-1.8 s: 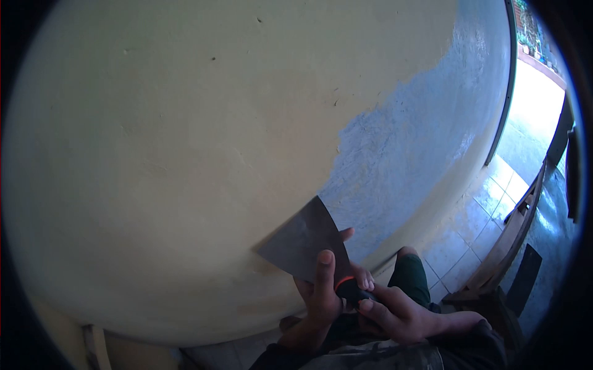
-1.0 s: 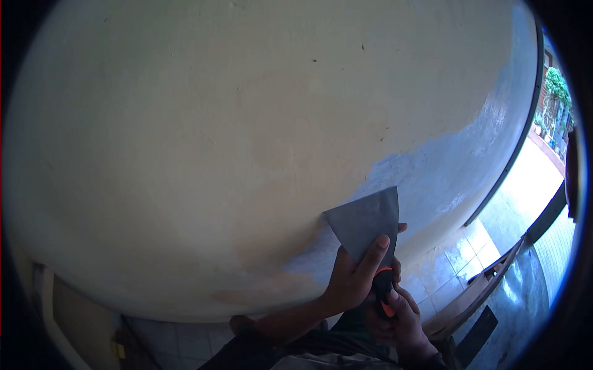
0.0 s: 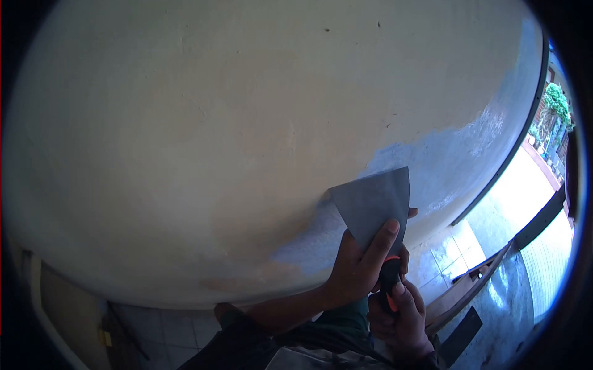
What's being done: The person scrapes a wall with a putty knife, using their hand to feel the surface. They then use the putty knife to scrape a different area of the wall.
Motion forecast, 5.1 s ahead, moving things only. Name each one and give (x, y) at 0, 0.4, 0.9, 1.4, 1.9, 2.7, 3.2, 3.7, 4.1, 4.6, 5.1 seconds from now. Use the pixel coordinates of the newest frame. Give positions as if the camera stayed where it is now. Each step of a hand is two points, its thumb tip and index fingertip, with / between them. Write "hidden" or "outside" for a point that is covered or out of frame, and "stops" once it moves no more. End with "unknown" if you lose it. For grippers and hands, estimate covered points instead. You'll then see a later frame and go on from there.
putty knife with black and orange handle: (383, 231) (387, 234) (396, 229) (375, 255) (311, 272) (337, 265) (336, 273) (329, 274) (331, 296) (373, 275) (350, 267)
left hand: (395, 223)/(401, 213) (398, 222)/(409, 215) (407, 222)/(412, 214) (379, 244)/(398, 231) (298, 263)/(324, 250) (309, 259)/(344, 246) (308, 263)/(337, 253) (297, 265)/(327, 254) (306, 290)/(333, 282) (328, 318)/(331, 302) (249, 280)/(212, 257)
right hand: (402, 282)/(376, 288) (406, 279)/(380, 285) (414, 278)/(387, 286) (391, 304)/(368, 302) (345, 319)/(344, 287) (376, 301)/(369, 277) (371, 305)/(363, 284) (366, 307)/(361, 283) (383, 334)/(384, 296) (440, 315)/(421, 317) (417, 315)/(403, 311)

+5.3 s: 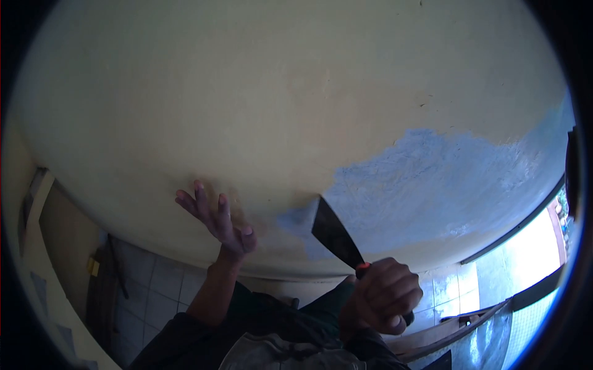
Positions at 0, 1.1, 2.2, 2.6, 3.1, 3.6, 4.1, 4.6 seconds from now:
putty knife with black and orange handle: (347, 249) (340, 253) (325, 251) (336, 256) (336, 254) (320, 250) stops
right hand: (395, 318)/(383, 313) (373, 331)/(370, 325) (368, 327)/(362, 323) (363, 329)/(359, 324) (368, 332)/(363, 326) (358, 328)/(354, 322) (352, 329)/(350, 322) (362, 329)/(356, 323)

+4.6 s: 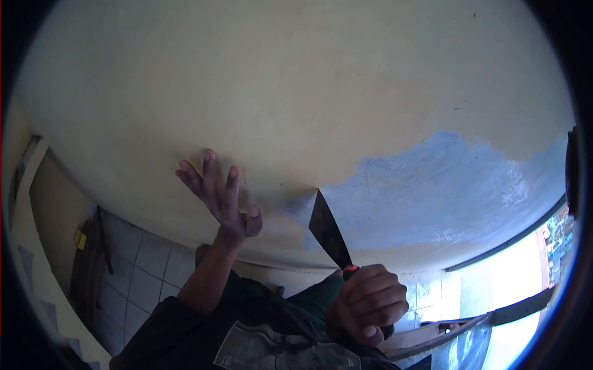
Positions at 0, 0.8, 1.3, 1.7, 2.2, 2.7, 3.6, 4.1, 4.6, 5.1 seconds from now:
putty knife with black and orange handle: (336, 246) (342, 249) (336, 248) (341, 253) (344, 256) (342, 250) (337, 253) (340, 251) (337, 244) (323, 242)
right hand: (374, 328)/(364, 321) (368, 326)/(359, 318) (363, 327)/(357, 318) (367, 325)/(360, 317) (366, 326)/(360, 317) (366, 325)/(359, 317) (360, 325)/(354, 316) stops

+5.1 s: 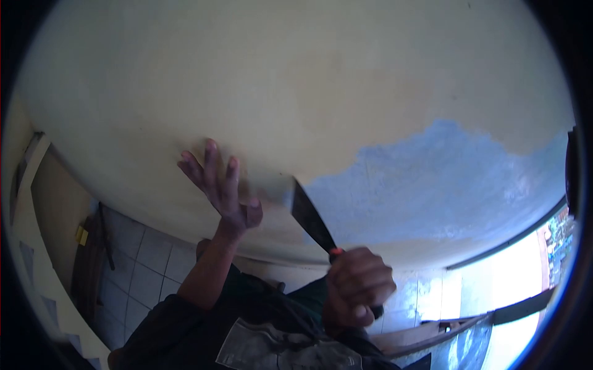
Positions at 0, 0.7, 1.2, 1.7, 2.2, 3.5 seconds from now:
putty knife with black and orange handle: (321, 232) (360, 230) (346, 223) (349, 235) (334, 223) (364, 274)
left hand: (254, 198)/(232, 156) (400, 279)/(402, 255) (381, 275)/(372, 258) (383, 285)/(373, 267) (372, 270)/(360, 254) (379, 317)/(374, 297)
right hand: (360, 314)/(354, 305) (403, 316)/(394, 310) (385, 319)/(373, 309) (378, 329)/(375, 317) (372, 320)/(374, 307) (407, 329)/(392, 322)

